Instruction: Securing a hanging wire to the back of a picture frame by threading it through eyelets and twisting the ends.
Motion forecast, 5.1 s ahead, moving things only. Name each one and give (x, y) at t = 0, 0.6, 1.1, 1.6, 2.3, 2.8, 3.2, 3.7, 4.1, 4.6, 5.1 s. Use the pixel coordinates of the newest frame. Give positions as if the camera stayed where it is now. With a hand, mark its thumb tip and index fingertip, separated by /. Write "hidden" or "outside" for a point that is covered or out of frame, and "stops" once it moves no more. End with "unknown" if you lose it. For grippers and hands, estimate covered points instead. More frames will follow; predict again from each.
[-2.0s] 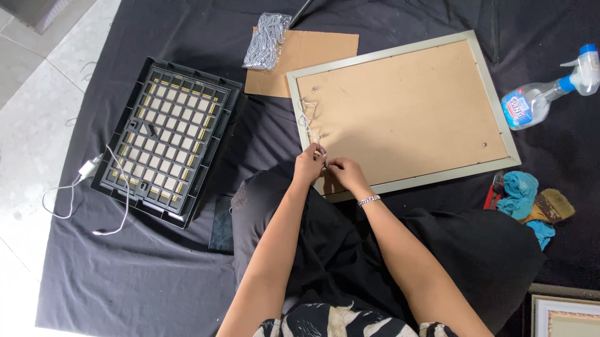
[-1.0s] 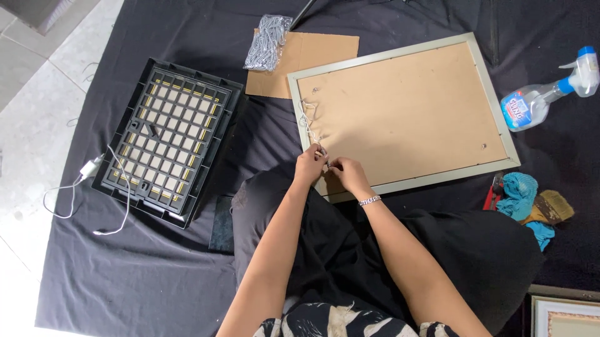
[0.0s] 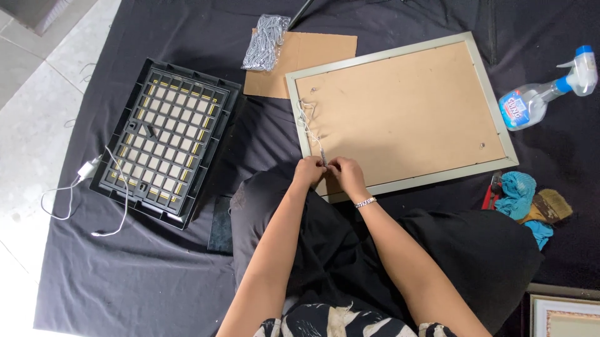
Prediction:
left hand: (325, 170)/(323, 168) (324, 170)/(322, 167) (323, 166)/(321, 168) (322, 173)/(317, 172) (322, 170)/(320, 169) (318, 159)/(317, 156) (326, 156)/(324, 157) (328, 156)/(324, 155) (328, 154)/(326, 155) (326, 155)/(325, 155) (323, 153)/(325, 154)
right hand: (329, 168)/(331, 165) (331, 171)/(331, 167) (331, 169)/(331, 171) (329, 169)/(328, 172) (322, 178)/(328, 164) (326, 169)/(331, 167) (324, 170)/(329, 169) (327, 167)/(331, 162) (327, 161)/(326, 160) stops

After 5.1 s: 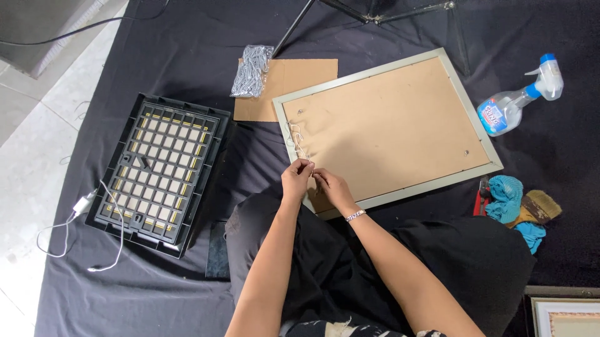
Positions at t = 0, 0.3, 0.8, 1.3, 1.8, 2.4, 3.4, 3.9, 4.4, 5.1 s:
left hand: (312, 166)/(313, 167) (304, 158)/(305, 161) (304, 154)/(305, 157) (297, 155)/(298, 156) (313, 189)/(306, 188) (312, 184)/(310, 186) (304, 170)/(300, 172) (315, 171)/(314, 170) (310, 164)/(308, 164) (293, 157)/(281, 155)
right hand: (315, 174)/(311, 173) (315, 176)/(311, 174) (315, 176)/(313, 175) (318, 181)/(314, 174) (320, 187)/(319, 182) (316, 187)/(317, 181) (321, 187)/(321, 185) (316, 180)/(316, 174) (314, 179)/(311, 175) (398, 149)/(398, 141)

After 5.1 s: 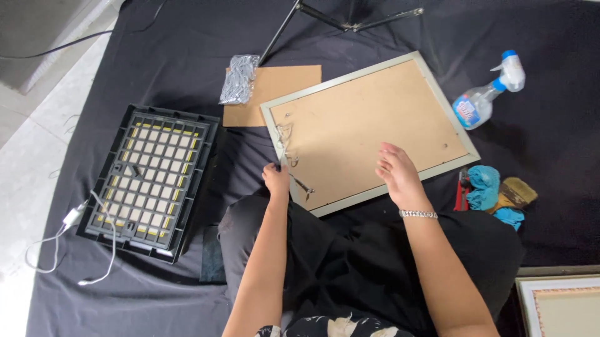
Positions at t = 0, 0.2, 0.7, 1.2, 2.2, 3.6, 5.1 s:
gray picture frame with brown backing: (369, 132) (366, 135) (369, 133) (371, 130) (366, 134) (321, 148) (357, 140)
white hanging wire: (285, 151) (285, 152) (288, 150) (287, 145) (291, 144) (282, 205) (351, 212)
left hand: (285, 166)/(274, 165) (290, 173)/(276, 163) (292, 171)/(288, 173) (291, 164)/(285, 166) (305, 168)/(293, 168) (300, 224)/(304, 226) (284, 122)/(271, 122)
right hand: (382, 150)/(382, 144) (397, 172)/(402, 179) (390, 175)/(396, 181) (393, 166)/(399, 179) (407, 164)/(424, 183) (387, 154)/(387, 161) (418, 218)/(391, 219)

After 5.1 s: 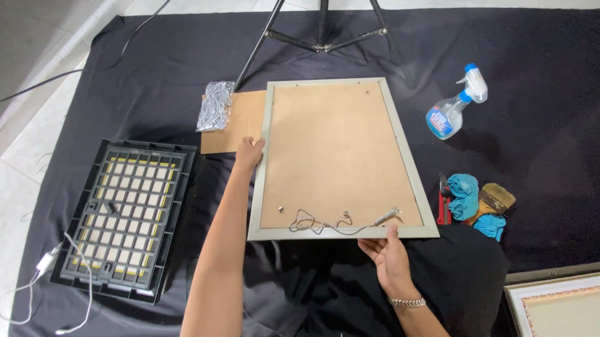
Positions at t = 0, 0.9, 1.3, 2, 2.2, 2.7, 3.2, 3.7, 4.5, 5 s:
gray picture frame with brown backing: (334, 154) (350, 162) (343, 169) (284, 170) (279, 166) (285, 157) (296, 147) (307, 147) stops
white hanging wire: (333, 225) (364, 235) (383, 239) (365, 199) (363, 195) (375, 176) (387, 153) (387, 152) (381, 154) (373, 160)
left hand: (263, 140)/(251, 140) (283, 149)/(276, 154) (268, 162)/(266, 172) (241, 178)/(225, 190) (245, 180)/(235, 190) (262, 176)/(249, 186) (292, 166)/(273, 182) (298, 191)/(291, 193) (296, 198)/(291, 206) (345, 197)/(342, 194)
right hand: (396, 226)/(371, 228) (412, 232)/(410, 225) (437, 219)/(429, 213) (380, 175)/(385, 179) (378, 169)/(383, 174) (383, 157)/(388, 156) (398, 172)/(406, 174) (388, 180)/(402, 185) (375, 165)/(387, 162) (390, 168)/(391, 168)

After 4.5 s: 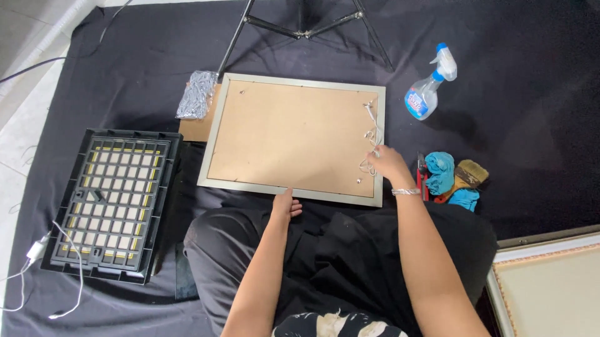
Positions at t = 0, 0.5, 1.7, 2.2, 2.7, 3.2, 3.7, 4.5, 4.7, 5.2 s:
white hanging wire: (372, 140) (365, 146) (362, 163) (350, 165) (363, 172) (398, 161) (385, 162) (390, 156) (392, 156) (392, 165)
left hand: (290, 188)/(286, 196) (338, 184)/(335, 182) (354, 188)/(350, 188) (343, 196)/(334, 201) (339, 200)/(339, 192) (313, 208)/(312, 207) (302, 184)/(301, 178) (313, 185)/(312, 187) (295, 183)/(297, 182) (331, 188)/(328, 189)
right hand: (366, 150)/(378, 148) (382, 154)/(383, 154) (402, 149)/(402, 151) (384, 159)/(390, 154) (377, 147)/(374, 152) (417, 148)/(406, 150) (403, 145)/(397, 148) (405, 145)/(400, 143) (408, 144)/(404, 143) (330, 174)/(324, 175)

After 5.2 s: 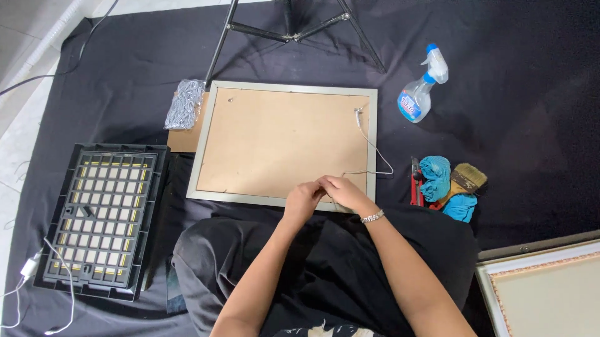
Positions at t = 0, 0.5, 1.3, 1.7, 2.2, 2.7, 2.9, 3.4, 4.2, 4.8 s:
white hanging wire: (384, 168) (388, 165) (393, 165) (392, 165) (398, 163) (400, 166) stops
left hand: (323, 193)/(321, 194) (314, 190)/(313, 188) (320, 186)/(321, 180) (329, 177)/(330, 173) (342, 196)/(342, 192) (349, 195)/(348, 190) (349, 194)/(347, 191) (348, 193)/(347, 189) (351, 194)/(347, 191) (348, 186)/(348, 185)
right hand: (323, 179)/(318, 180) (335, 182)/(335, 185) (332, 183)/(331, 176) (340, 179)/(339, 178) (368, 166)/(368, 169) (361, 182)/(359, 180) (361, 186)/(359, 186) (360, 186)/(359, 186) (354, 188)/(356, 189) (365, 174)/(360, 174)

